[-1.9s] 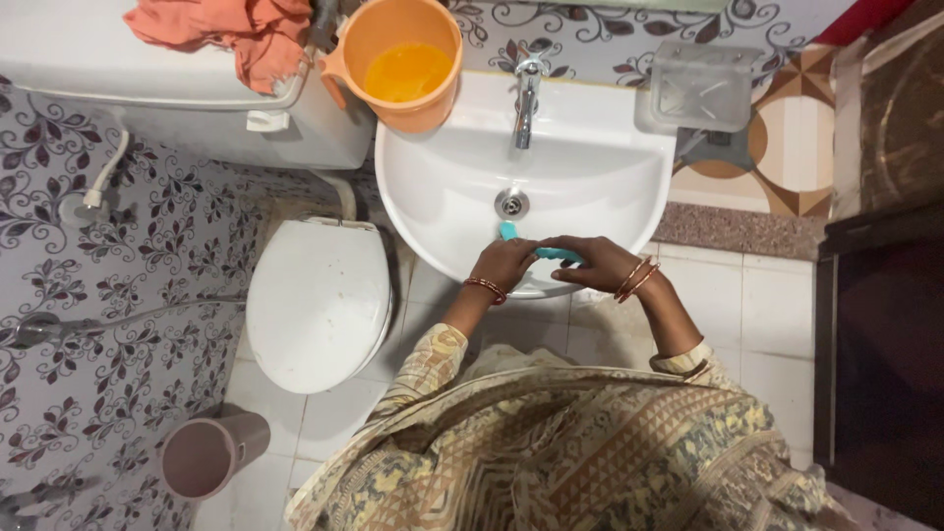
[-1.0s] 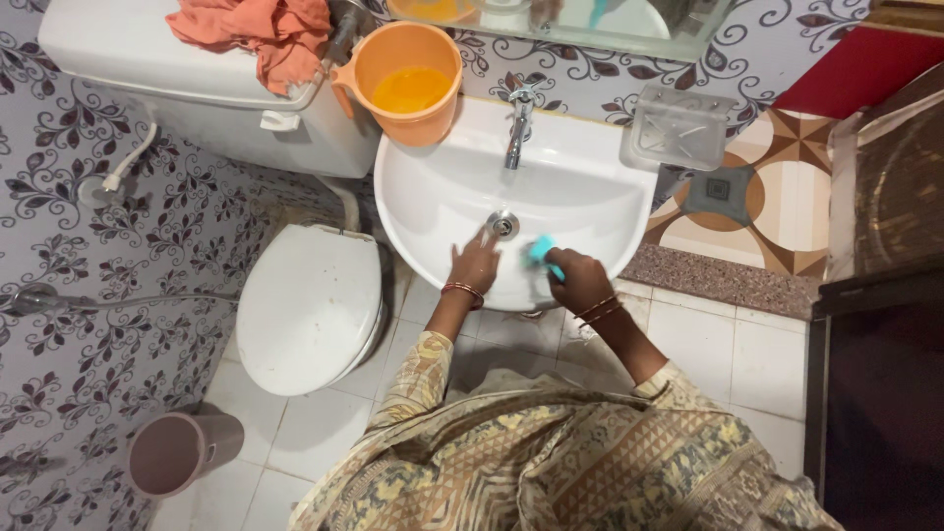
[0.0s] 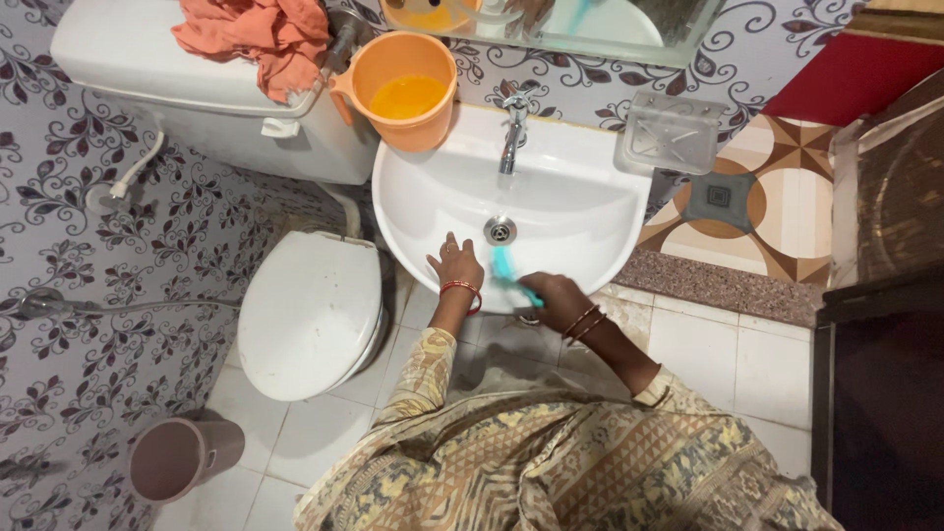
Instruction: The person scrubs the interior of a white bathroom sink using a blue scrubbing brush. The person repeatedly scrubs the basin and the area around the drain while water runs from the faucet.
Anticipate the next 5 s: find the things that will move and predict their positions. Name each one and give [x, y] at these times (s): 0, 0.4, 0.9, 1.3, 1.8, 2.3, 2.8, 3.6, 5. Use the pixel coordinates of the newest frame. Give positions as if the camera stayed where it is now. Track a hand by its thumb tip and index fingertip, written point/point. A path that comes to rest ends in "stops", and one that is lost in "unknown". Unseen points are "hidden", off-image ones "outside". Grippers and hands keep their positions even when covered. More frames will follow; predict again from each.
turquoise scrubbing brush: [515, 280] [500, 278] [493, 275] [491, 266] [522, 256] [497, 283] [493, 275] [493, 240] [486, 252]
left hand: [469, 259]/[467, 242] [469, 258]/[468, 242] [473, 260]/[472, 243] [478, 258]/[478, 244] [485, 257]/[482, 243] [481, 256]/[480, 245] [476, 253]/[473, 242] [463, 254]/[445, 222] [459, 254]/[440, 221]
right hand: [536, 301]/[520, 283] [518, 304]/[507, 280] [513, 303]/[499, 283] [505, 293]/[493, 272] [513, 285]/[510, 269] [515, 312]/[502, 293] [518, 301]/[505, 289] [504, 270]/[490, 254] [518, 269]/[490, 249]

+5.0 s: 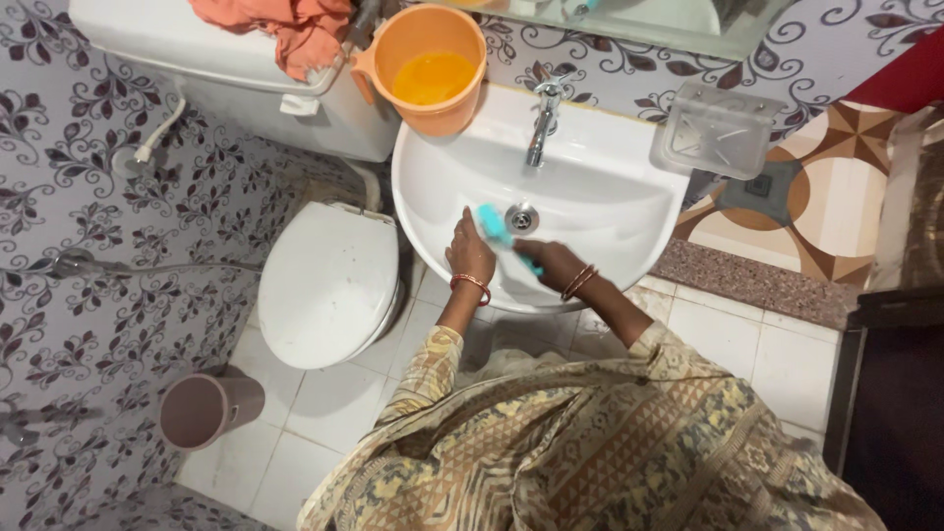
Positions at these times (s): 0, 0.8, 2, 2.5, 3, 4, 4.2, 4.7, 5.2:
turquoise scrubbing brush: [509, 242] [510, 235] [629, 184] [601, 172] [618, 178] [592, 292] [604, 257] [532, 265] [508, 239]
left hand: [480, 241]/[462, 206] [481, 245]/[470, 212] [519, 258]/[512, 231] [524, 263]/[516, 235] [526, 266]/[519, 238] [523, 261]/[518, 238] [517, 259]/[509, 240] [468, 229]/[468, 211] [463, 216]/[460, 202]
right hand: [541, 262]/[513, 239] [531, 265]/[513, 248] [632, 238]/[621, 209] [605, 236]/[598, 199] [625, 244]/[617, 206] [638, 312]/[613, 286] [622, 294]/[598, 269] [559, 290]/[540, 263] [532, 267]/[514, 244]

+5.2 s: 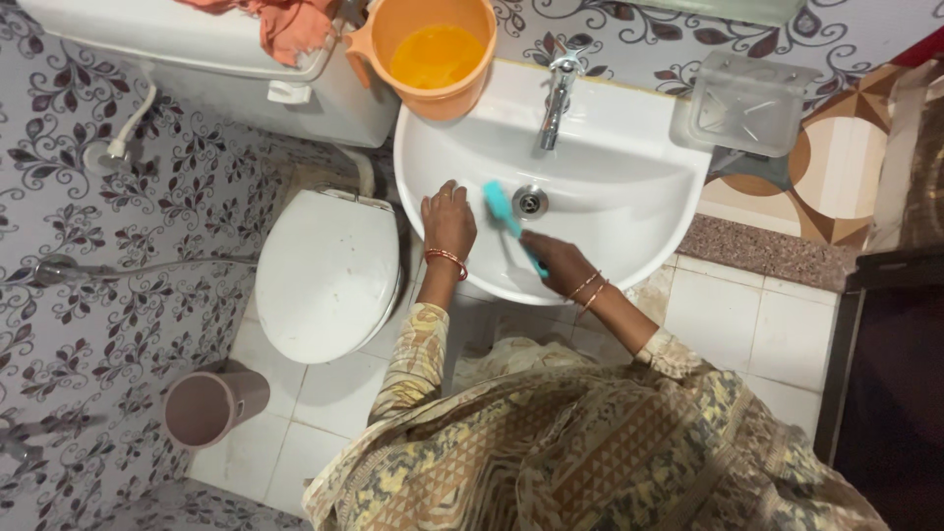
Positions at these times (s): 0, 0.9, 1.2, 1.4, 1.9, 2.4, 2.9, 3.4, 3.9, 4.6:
turquoise scrubbing brush: [516, 229] [520, 226] [518, 203] [516, 228] [512, 221] [462, 209] [501, 228] [512, 235] [510, 268] [539, 280]
left hand: [467, 206]/[463, 191] [461, 204]/[457, 189] [459, 203]/[456, 190] [459, 201]/[456, 187] [454, 197]/[450, 182] [452, 189]/[439, 172] [464, 202]/[458, 198] [466, 210]/[456, 206] [472, 215]/[462, 213] [476, 216]/[473, 212]
right hand: [542, 257]/[522, 233] [549, 250]/[525, 228] [541, 239]/[523, 223] [542, 250]/[522, 234] [530, 253]/[512, 233] [493, 247]/[472, 216] [517, 260]/[503, 244] [527, 266]/[507, 246] [536, 290]/[519, 266] [571, 303]/[550, 280]

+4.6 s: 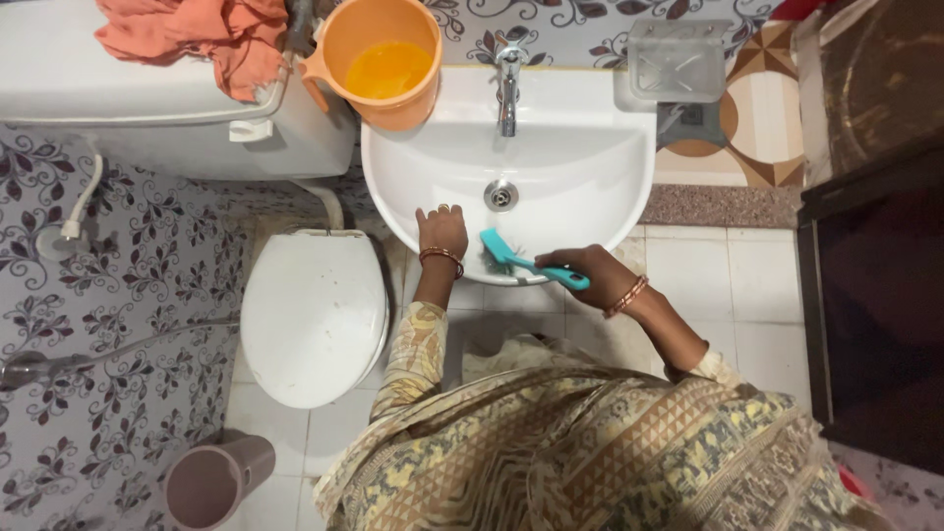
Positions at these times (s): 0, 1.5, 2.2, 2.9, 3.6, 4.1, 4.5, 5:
turquoise scrubbing brush: [531, 264] [519, 231] [515, 228] [509, 215] [502, 214] [501, 226] [502, 214] [496, 233]
left hand: [457, 221]/[453, 218] [492, 232]/[479, 222] [489, 232]/[478, 220] [484, 235]/[478, 223] [482, 237]/[476, 224] [483, 236]/[475, 224] [483, 235]/[475, 219] [464, 225]/[457, 195]
right hand: [566, 280]/[542, 262] [558, 245]/[528, 229] [549, 241]/[521, 230] [535, 232]/[511, 221] [535, 236]/[510, 226] [534, 239]/[511, 231] [534, 242]/[511, 232] [528, 254]/[498, 236]

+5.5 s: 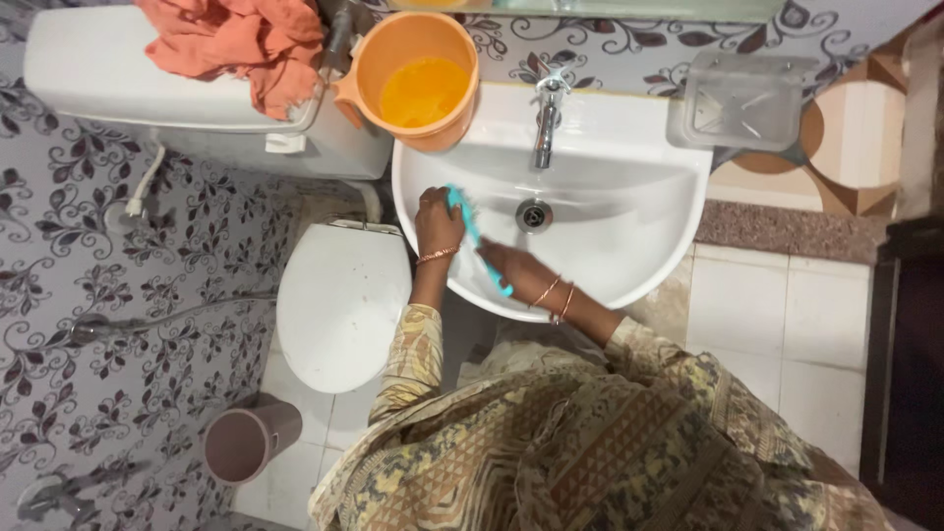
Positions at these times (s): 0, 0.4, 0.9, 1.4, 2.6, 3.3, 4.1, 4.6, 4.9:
turquoise scrubbing brush: [478, 240] [539, 249] [558, 271] [546, 280] [594, 236] [543, 251] [535, 247] [502, 258] [504, 261]
left hand: [458, 207]/[447, 190] [464, 207]/[451, 193] [516, 258]/[495, 232] [512, 255]/[504, 223] [514, 249]/[516, 220] [505, 244]/[501, 221] [495, 234]/[488, 213] [486, 226]/[473, 200] [484, 227]/[471, 201]
right hand: [510, 278]/[484, 249] [542, 286]/[528, 261] [566, 303]/[556, 281] [574, 311]/[558, 288] [605, 274]/[593, 259] [558, 289]/[541, 266] [539, 291]/[523, 257] [530, 289]/[508, 259] [533, 281]/[509, 259]

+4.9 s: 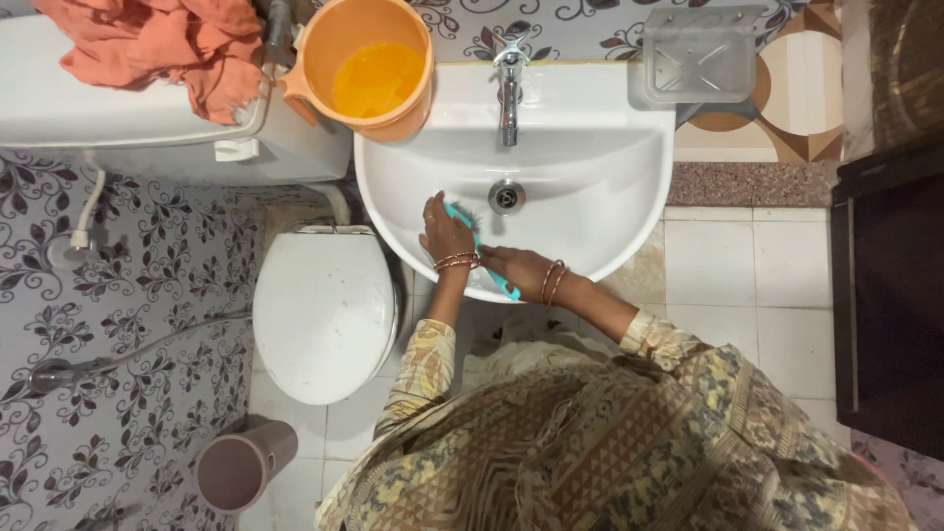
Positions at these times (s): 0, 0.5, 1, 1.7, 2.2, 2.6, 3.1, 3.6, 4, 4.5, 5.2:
turquoise scrubbing brush: [481, 252] [503, 220] [506, 250] [561, 214] [472, 208] [513, 217] [563, 253] [569, 267] [542, 259] [521, 238] [495, 227]
left hand: [457, 219]/[441, 194] [457, 220]/[448, 200] [473, 236]/[469, 217] [476, 230]/[471, 212] [428, 192]/[413, 176] [446, 202]/[437, 184] [500, 229]/[488, 211] [491, 228]/[479, 213] [488, 229]/[478, 214] [459, 215]/[453, 200] [450, 216]/[451, 191]
right hand: [512, 270]/[486, 250] [518, 260]/[496, 243] [533, 270]/[513, 255] [550, 262]/[546, 233] [481, 244]/[464, 219] [506, 252]/[503, 243] [579, 269]/[564, 256] [597, 274]/[572, 261] [570, 276]/[546, 259] [527, 272]/[510, 251] [516, 261]/[493, 239]

